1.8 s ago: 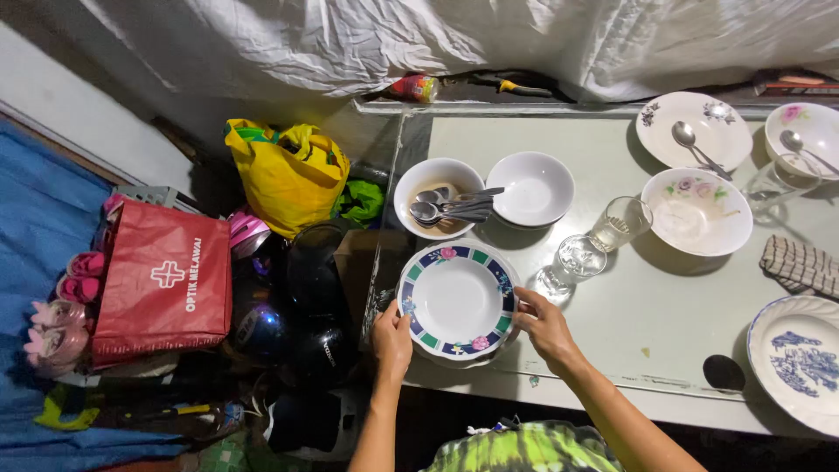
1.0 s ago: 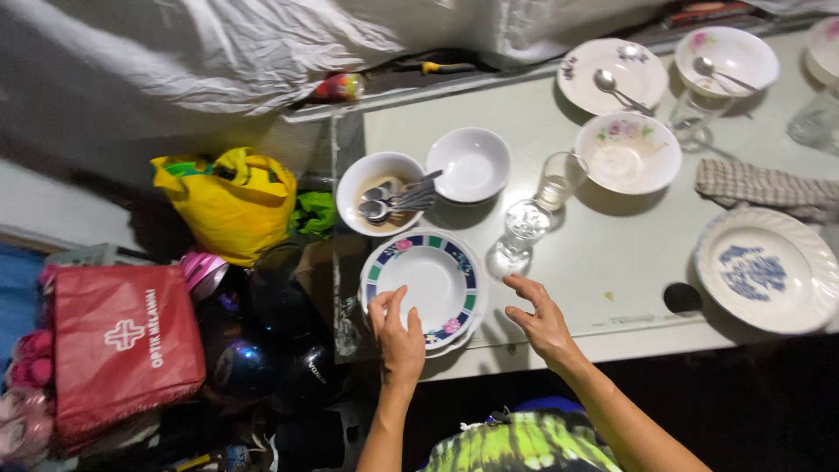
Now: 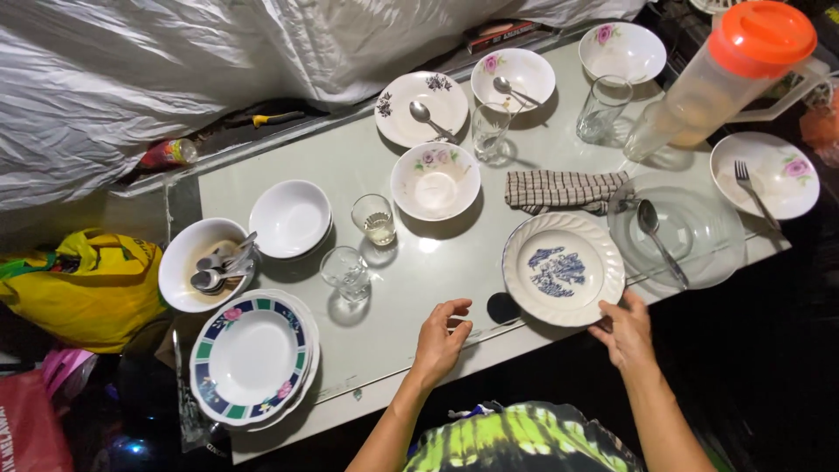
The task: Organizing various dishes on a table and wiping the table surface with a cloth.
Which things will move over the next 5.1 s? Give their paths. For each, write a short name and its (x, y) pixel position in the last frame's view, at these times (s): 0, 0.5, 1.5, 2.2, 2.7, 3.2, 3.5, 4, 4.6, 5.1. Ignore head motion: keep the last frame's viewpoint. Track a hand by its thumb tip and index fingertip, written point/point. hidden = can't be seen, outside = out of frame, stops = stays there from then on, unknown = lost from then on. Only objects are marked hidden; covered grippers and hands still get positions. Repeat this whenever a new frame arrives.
cream plate with blue picture: (562, 269) (542, 263) (282, 361) (275, 352) (271, 346) (264, 339) stops
metal spoon: (659, 241) (659, 241) hidden hidden hidden hidden hidden (648, 224) (626, 216) (496, 254)
left hand: (469, 323)/(470, 303) (456, 315)/(451, 300) (243, 394)/(247, 379) (242, 385)/(240, 374) (243, 381)/(224, 371) (275, 353)/(254, 327) (378, 330)/(378, 302) (512, 267)/(516, 249) (570, 243)/(559, 222) (455, 243)/(462, 234)
right hand: (603, 302)/(622, 288) (587, 287)/(587, 276) (337, 342)/(342, 314) (320, 356)/(327, 320) (316, 368)/(318, 330) (390, 343)/(389, 317) (480, 305)/(480, 287) (646, 246)/(656, 231) (624, 250)/(624, 234) (531, 265)/(518, 261)

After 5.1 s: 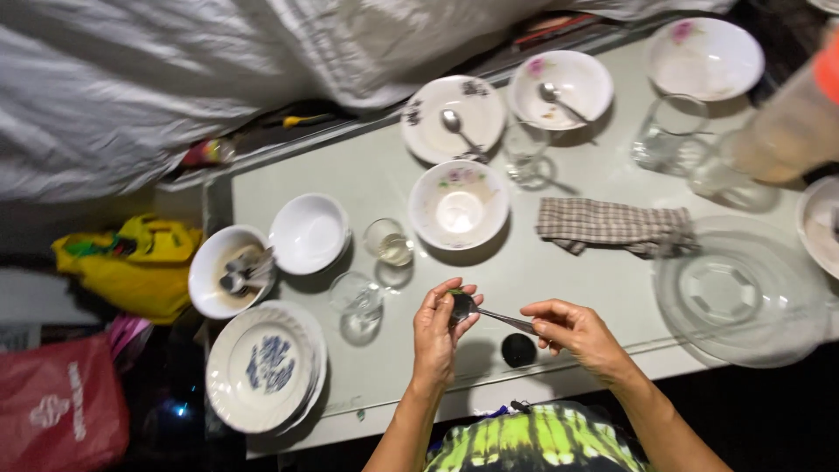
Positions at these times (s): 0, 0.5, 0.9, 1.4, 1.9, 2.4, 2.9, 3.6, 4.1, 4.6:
metal spoon: (492, 315) (300, 328) (229, 315) (227, 296) (204, 285) hidden hidden hidden hidden hidden
clear glass plate: (738, 291) (738, 291) (738, 291) (738, 291) (738, 291) (738, 291) (713, 296) (619, 303) (465, 313) (300, 369)
left hand: (447, 294)/(459, 282) (265, 328)/(263, 303) (207, 316)/(212, 298) (208, 304)/(220, 286) (233, 298)/(233, 284) (426, 292)/(432, 276) (595, 305)/(594, 292) (557, 266)/(567, 259) (382, 327)/(401, 301) (226, 404)/(244, 381)
right hand: (536, 326)/(523, 315) (370, 342)/(361, 332) (282, 323)/(275, 316) (264, 303)/(260, 297) (288, 315)/(286, 298) (585, 332)/(590, 311) (729, 358)/(739, 348) (696, 329)/(675, 309) (540, 316)/(536, 279) (349, 375)/(356, 324)

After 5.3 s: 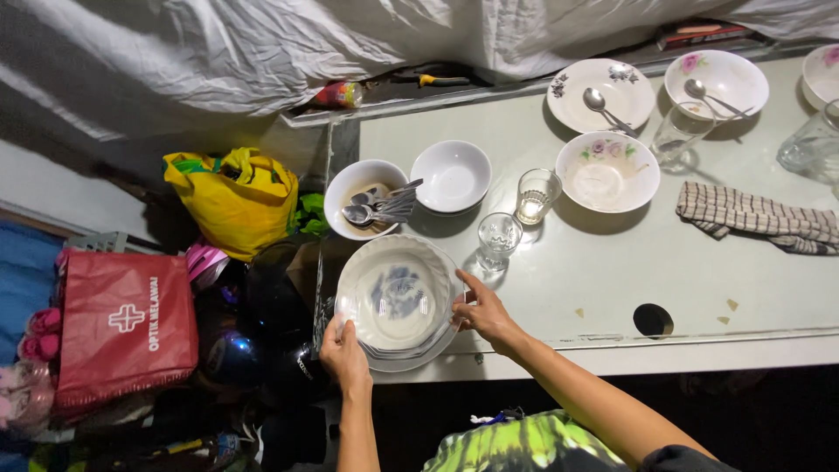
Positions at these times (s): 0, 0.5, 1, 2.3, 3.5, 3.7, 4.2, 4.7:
clear glass plate: (397, 299) (377, 295) (383, 286) stops
white bowl with pink roses: outside outside outside outside (538, 301) (540, 305) (538, 298) (538, 298)
metal fork: outside outside outside outside outside (545, 308) (503, 307) (413, 235)
left hand: (349, 322)/(341, 314) (342, 318)/(318, 306) (581, 281)/(580, 246) (732, 286)/(724, 272) (498, 334)/(484, 303) (500, 338)/(490, 306) (463, 303)/(455, 275) (379, 244)/(366, 228)
right hand: (456, 308)/(459, 272) (474, 312)/(465, 287) (696, 318)/(687, 303) outside (580, 326)/(576, 323) (597, 323)/(596, 315) (560, 324)/(552, 315) (448, 252)/(440, 244)

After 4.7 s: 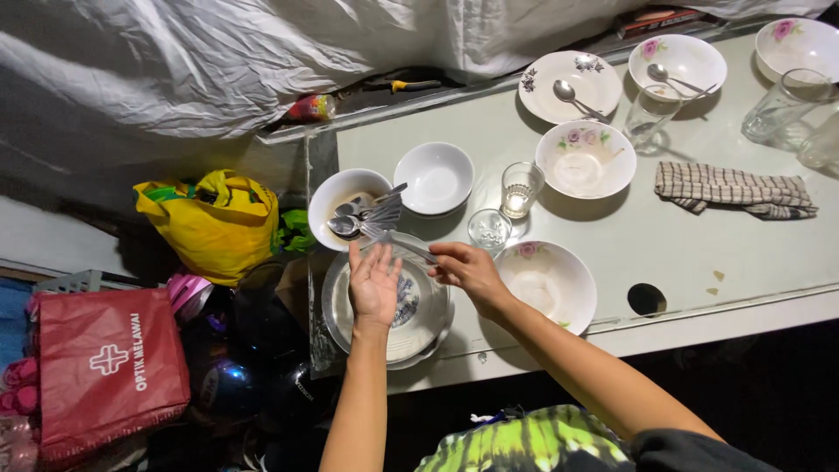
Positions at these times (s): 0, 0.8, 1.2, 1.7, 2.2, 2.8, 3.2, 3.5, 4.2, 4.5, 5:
metal spoon: (674, 80) (674, 80) (674, 80) (674, 80) (654, 86) (678, 71) (601, 131) (474, 184) (373, 214) (368, 217) hidden
left hand: (369, 256)/(353, 241) (373, 244)/(370, 223) (412, 228)/(410, 208) (551, 184)/(551, 173) (565, 182)/(565, 175) (571, 189)/(570, 184) (542, 167)/(522, 151) (421, 212)/(405, 195) (366, 235)/(363, 224) (395, 215)/(388, 201) (510, 169)/(505, 152)
right hand: (441, 257)/(432, 250) (416, 260)/(403, 234) (469, 219)/(459, 199) (654, 175)/(653, 163) (662, 113)/(665, 96) (694, 102)/(692, 91) (662, 143)/(630, 131) (533, 208)/(503, 197) (413, 235)/(402, 222) (452, 215)/(434, 200) (576, 132)/(575, 121)

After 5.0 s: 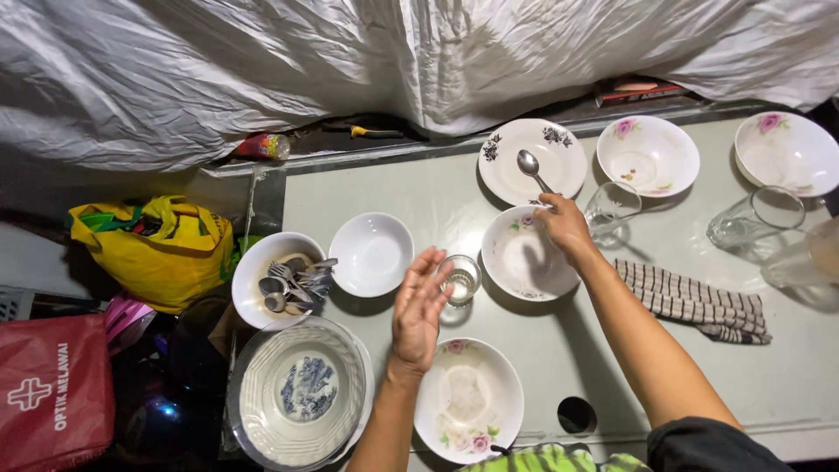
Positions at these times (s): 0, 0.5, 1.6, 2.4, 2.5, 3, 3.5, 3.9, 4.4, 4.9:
metal spoon: (537, 177) (528, 166) (306, 296) (272, 306) (272, 306) hidden hidden hidden hidden hidden
white plate with black flowers: (532, 161) (532, 161) (532, 161) (532, 161) (532, 161) (532, 161) (532, 161) (538, 151) (522, 152) (518, 142)
left hand: (425, 282)/(431, 251) (442, 296)/(447, 272) (259, 318)/(265, 295) (286, 327)/(302, 298) (301, 329)/(318, 300) (434, 336)/(449, 312) (496, 308)/(499, 284) (472, 260)/(469, 232) (472, 248)/(470, 229) (452, 254)/(446, 230)
right hand: (538, 210)/(540, 195) (526, 194)/(533, 193) (335, 312)/(328, 298) (342, 325)/(335, 310) (363, 327)/(355, 313) (554, 310)/(557, 292) (561, 256)/(574, 233) (542, 174)/(577, 165) (548, 167)/(567, 167) (559, 164)/(557, 157)

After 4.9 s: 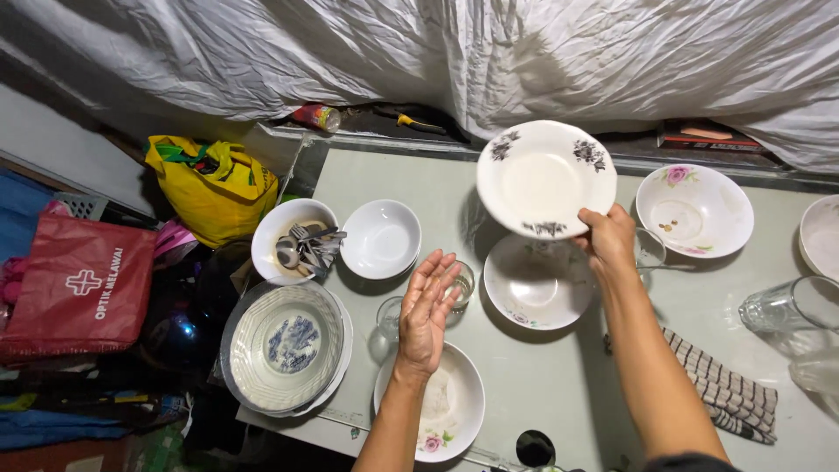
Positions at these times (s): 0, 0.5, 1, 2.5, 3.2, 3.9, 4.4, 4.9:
white bowl with pink roses: (431, 401) (431, 401) (431, 401) (431, 401) (421, 404) (403, 414) stops
white plate with black flowers: (545, 180) (438, 385) (289, 366) (260, 356) stops
white bowl with pink roses: (537, 279) (537, 279) (537, 279) (537, 279) (537, 279) (537, 279) (517, 284) (480, 390)
left hand: (433, 281)/(439, 254) (370, 325)/(394, 303) (231, 371)/(238, 352) (240, 370)/(221, 350) (376, 409)/(384, 372) (383, 387)/(377, 348) (456, 382)/(456, 349) (423, 375)/(432, 353)
right hand: (584, 211)/(585, 203) (492, 322)/(482, 312) (343, 370)/(355, 338) (379, 381)/(387, 357) (474, 431)/(492, 404) (498, 403)/(514, 383) (536, 318)/(545, 311) (543, 401)/(537, 387)

